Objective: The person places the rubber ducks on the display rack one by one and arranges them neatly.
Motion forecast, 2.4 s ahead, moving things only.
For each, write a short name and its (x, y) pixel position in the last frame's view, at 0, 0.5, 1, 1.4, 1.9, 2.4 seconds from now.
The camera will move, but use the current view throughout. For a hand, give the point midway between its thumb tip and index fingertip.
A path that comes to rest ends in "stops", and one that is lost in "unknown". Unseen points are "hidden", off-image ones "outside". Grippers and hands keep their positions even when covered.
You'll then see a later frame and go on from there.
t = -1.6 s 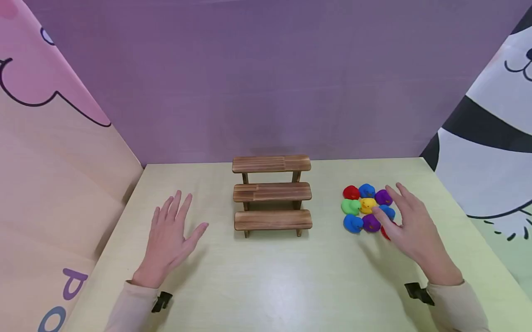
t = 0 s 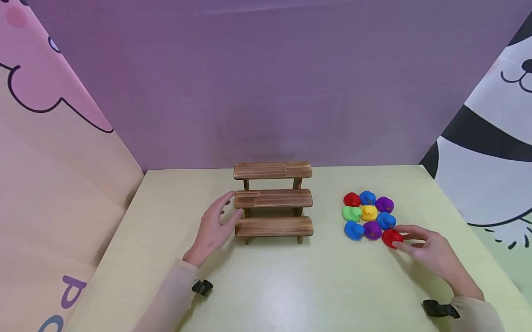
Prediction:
red rubber duck: (391, 238) (391, 238) (393, 229) (385, 215) (362, 199) (334, 181)
right hand: (398, 233) (398, 235) (400, 226) (392, 211) (371, 196) (344, 179)

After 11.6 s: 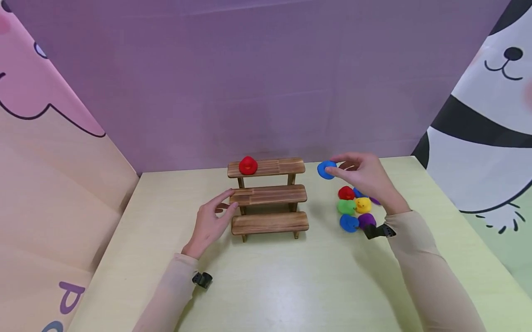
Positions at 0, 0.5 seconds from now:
blue rubber duck: (327, 170) (308, 164)
right hand: (336, 166) (316, 161)

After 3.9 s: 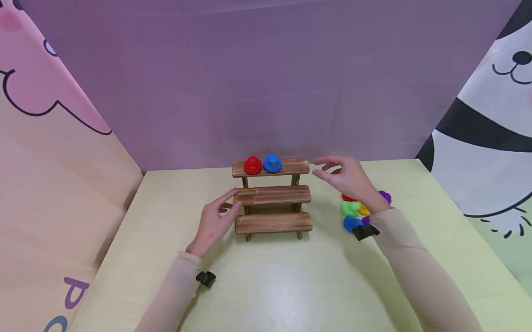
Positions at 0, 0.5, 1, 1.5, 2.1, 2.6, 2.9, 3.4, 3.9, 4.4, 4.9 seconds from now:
purple rubber duck: (384, 197) (384, 197) (384, 197) (381, 199) (382, 199) (382, 198) (384, 194) (375, 184) (357, 175) (344, 170) (332, 165)
right hand: (322, 168) (351, 178) (380, 185) (389, 192) (389, 194) (390, 193) (391, 190) (383, 180) (367, 172) (354, 168) (343, 162)

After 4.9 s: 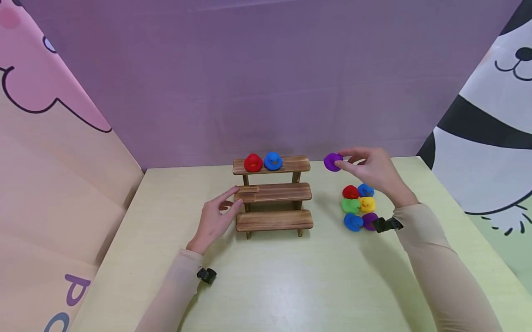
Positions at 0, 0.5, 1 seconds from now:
purple rubber duck: (333, 162) (319, 159) (305, 157)
right hand: (344, 160) (331, 157) (316, 155)

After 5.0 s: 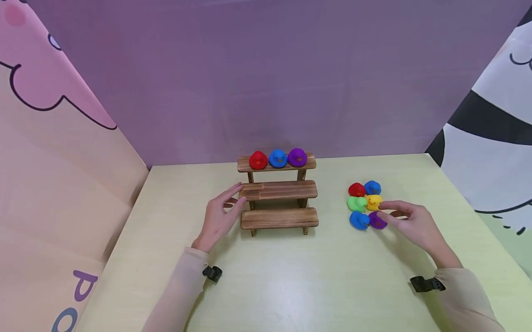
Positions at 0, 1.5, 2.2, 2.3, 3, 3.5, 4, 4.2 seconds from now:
purple rubber duck: (377, 220) (378, 213) (365, 203) (362, 201) (337, 192) (323, 190) (308, 187) (299, 186)
right hand: (384, 208) (385, 208) (374, 199) (370, 196) (346, 189) (332, 188) (318, 184) (310, 184)

